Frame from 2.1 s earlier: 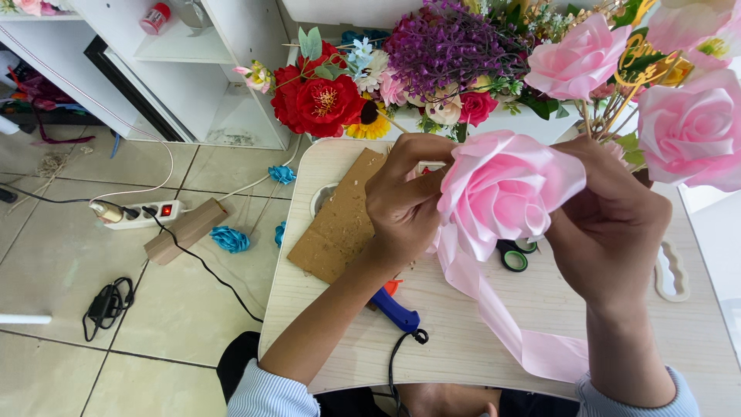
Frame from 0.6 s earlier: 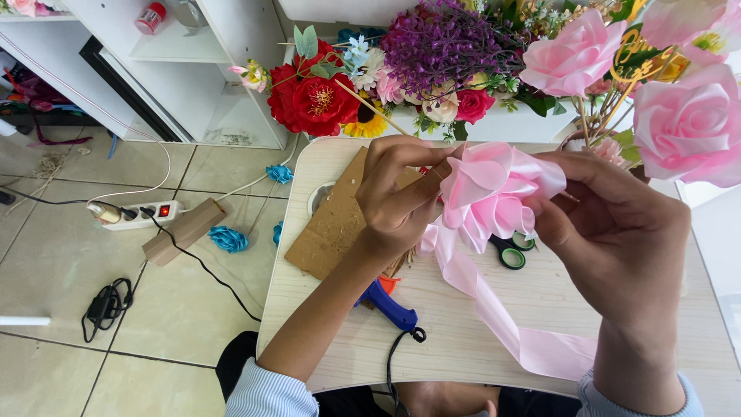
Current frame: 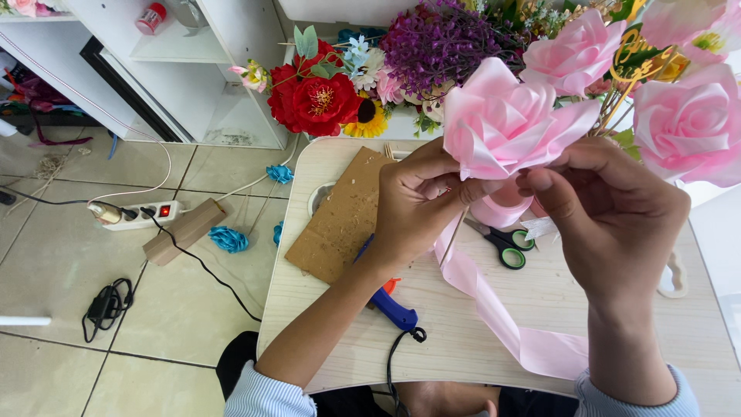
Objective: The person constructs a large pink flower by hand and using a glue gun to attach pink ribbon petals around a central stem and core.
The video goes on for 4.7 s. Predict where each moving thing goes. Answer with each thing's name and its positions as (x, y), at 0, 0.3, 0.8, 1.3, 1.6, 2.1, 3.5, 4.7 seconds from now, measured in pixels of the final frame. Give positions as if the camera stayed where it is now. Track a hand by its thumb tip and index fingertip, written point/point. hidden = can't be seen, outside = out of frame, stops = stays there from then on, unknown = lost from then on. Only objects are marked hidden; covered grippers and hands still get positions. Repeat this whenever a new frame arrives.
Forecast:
pink ribbon rose on a wooden stick: (509, 125) (512, 128) (517, 158) (528, 200) (532, 208) (514, 213) (491, 192) (483, 204)
left hand: (492, 184)/(489, 169) (491, 185)/(491, 172) (480, 186)/(468, 197) (475, 200)/(473, 203) (471, 204)/(472, 211) (468, 190)/(463, 191) (480, 202)/(502, 144) (462, 194)/(491, 153)
right hand: (532, 170)/(539, 172) (529, 173)/(540, 169) (530, 190)/(540, 179) (538, 188)/(563, 232) (538, 196)/(565, 239) (620, 208)/(580, 168) (521, 180)/(521, 160) (505, 182)/(491, 169)

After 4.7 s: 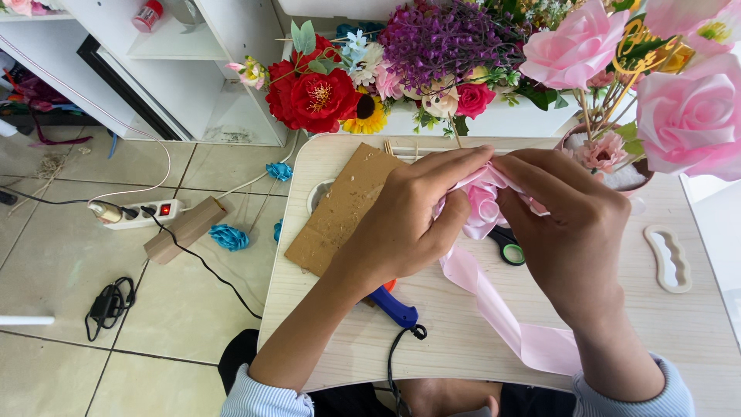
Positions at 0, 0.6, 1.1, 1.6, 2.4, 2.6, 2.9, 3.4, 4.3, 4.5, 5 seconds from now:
pink ribbon rose on a wooden stick: (482, 199) (480, 198) (473, 171) (471, 162) (462, 168) (464, 170) (467, 168) (468, 172) (461, 169) (456, 157) (395, 124)
left hand: (460, 189)/(490, 147) (458, 184)/(489, 155) (440, 159)/(464, 139) (454, 160)/(469, 121) (439, 152)/(454, 135) (443, 155)/(459, 135) (443, 154)/(460, 132) (441, 151)/(467, 145) (432, 143)/(451, 146) (432, 143)/(457, 147) (364, 105)/(402, 107)
right hand: (504, 177)/(489, 164) (503, 182)/(486, 162) (526, 160)/(515, 136) (504, 163)/(506, 142) (502, 178)/(513, 141) (489, 187)/(514, 142) (505, 179)/(523, 145) (513, 175)/(532, 151) (510, 169)/(524, 151) (499, 162)/(512, 147) (444, 254)/(451, 243)

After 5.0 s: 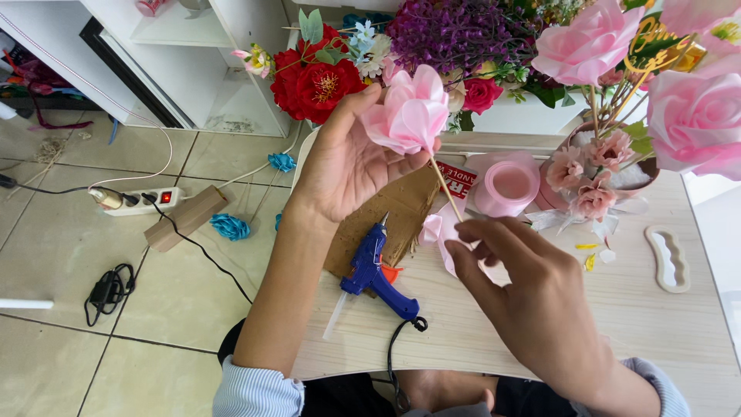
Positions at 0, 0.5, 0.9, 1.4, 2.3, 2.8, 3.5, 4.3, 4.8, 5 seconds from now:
pink ribbon rose on a wooden stick: (408, 112) (398, 173) (396, 211) (382, 242) (384, 234) (326, 233) (269, 224) (344, 229) (350, 231) (350, 232)
blue hot glue gun: (370, 269) (370, 269) (370, 269) (370, 269) (370, 269) (372, 266) (405, 263) (418, 303) (423, 301) (424, 303)
left hand: (378, 92)/(415, 96) (400, 210)/(393, 175) (410, 251)/(408, 227) (417, 276)/(415, 255) (397, 264)/(400, 256) (332, 268)/(347, 247) (279, 260)/(294, 233) (350, 256)/(357, 253) stops
right hand: (453, 244)/(460, 234) (404, 261)/(397, 250) (429, 230)/(435, 219) (412, 246)/(416, 234) (432, 246)/(438, 229) (389, 317)/(392, 284) (406, 294)/(402, 282) (405, 329)/(398, 325) (412, 328)/(406, 336) (414, 329)/(410, 334)

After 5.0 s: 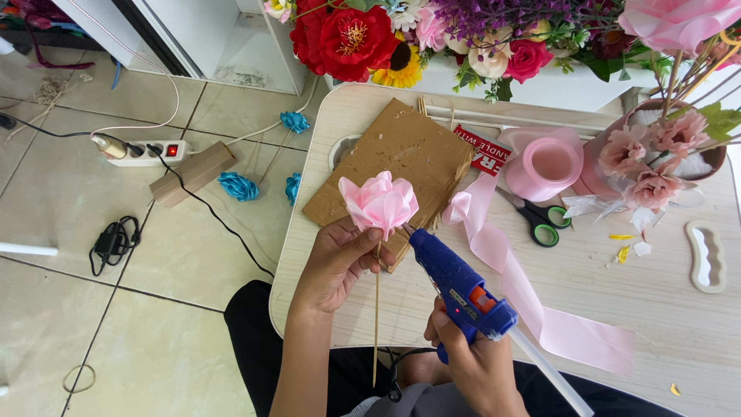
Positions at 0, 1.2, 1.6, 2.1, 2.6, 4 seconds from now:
pink ribbon rose on a wooden stick: (379, 204) (350, 201) (345, 227) (403, 273) (415, 297) (420, 313)
blue hot glue gun: (459, 287) (451, 251) (400, 231) (406, 221) stops
left hand: (380, 233)/(385, 230) (352, 233)/(365, 224) (359, 267)/(366, 248) (392, 296)/(396, 256) (412, 303)/(410, 265) (412, 293)/(421, 267)
right hand: (440, 312)/(435, 316) (440, 288)/(443, 274) (394, 259)/(419, 233) (450, 288)/(447, 276) (459, 302)/(469, 297) (627, 370)/(535, 292)

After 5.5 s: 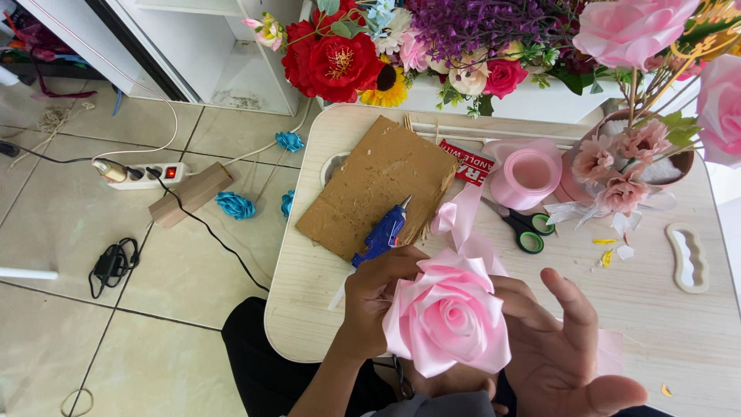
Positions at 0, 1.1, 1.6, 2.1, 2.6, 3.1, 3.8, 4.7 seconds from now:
pink ribbon rose on a wooden stick: (447, 314) (463, 309) (467, 304) (442, 280) (414, 205) (381, 179) (397, 203) (412, 208)
folded pink ribbon petal: (446, 217) (446, 217) (446, 217) (446, 217) (446, 217) (446, 217) (478, 187) (462, 188)
left hand: (435, 298)/(429, 276) (436, 289)/(433, 269) (441, 283)/(442, 264) (429, 265)/(420, 253) (399, 194)/(394, 183) (380, 181)/(368, 167) (399, 200)/(386, 189) (410, 208)/(400, 194)
right hand: (641, 396)/(556, 277) (636, 373)/(549, 273) (627, 371)/(544, 270) (626, 350)/(550, 256) (562, 222)/(556, 220) (474, 214)/(463, 205) (491, 183)/(482, 176) (450, 183)/(450, 169)

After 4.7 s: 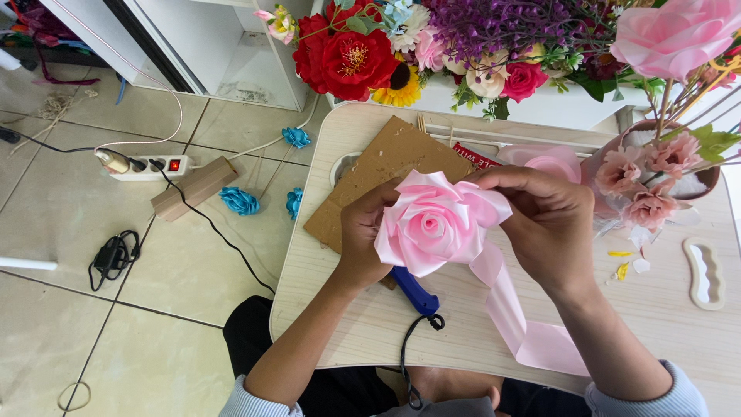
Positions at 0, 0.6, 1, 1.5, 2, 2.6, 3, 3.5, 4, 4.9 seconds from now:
pink ribbon rose on a wooden stick: (433, 222) (438, 221) (464, 212) (472, 203) (470, 202) (476, 209) (472, 209) (454, 213) (453, 215) (446, 213)
folded pink ribbon petal: (490, 205) (488, 207) (516, 193) (531, 185) (526, 189) (532, 184) (528, 184) (514, 198) (510, 205) (508, 203)
left hand: (432, 222)/(421, 206) (429, 221)/(419, 207) (437, 205)/(440, 188) (467, 205)/(457, 161) (456, 203)/(445, 186) (449, 203)/(450, 187) (447, 205)/(445, 187) (449, 211)/(443, 181) (449, 215)/(442, 181) (443, 217)/(436, 181)
right hand: (475, 197)/(476, 183) (476, 200)/(472, 187) (494, 186)/(494, 174) (504, 180)/(505, 165) (498, 193)/(501, 171) (500, 188)/(501, 168) (495, 185)/(495, 169) (491, 192)/(489, 179) (494, 191)/(486, 188) (490, 193)/(485, 184)

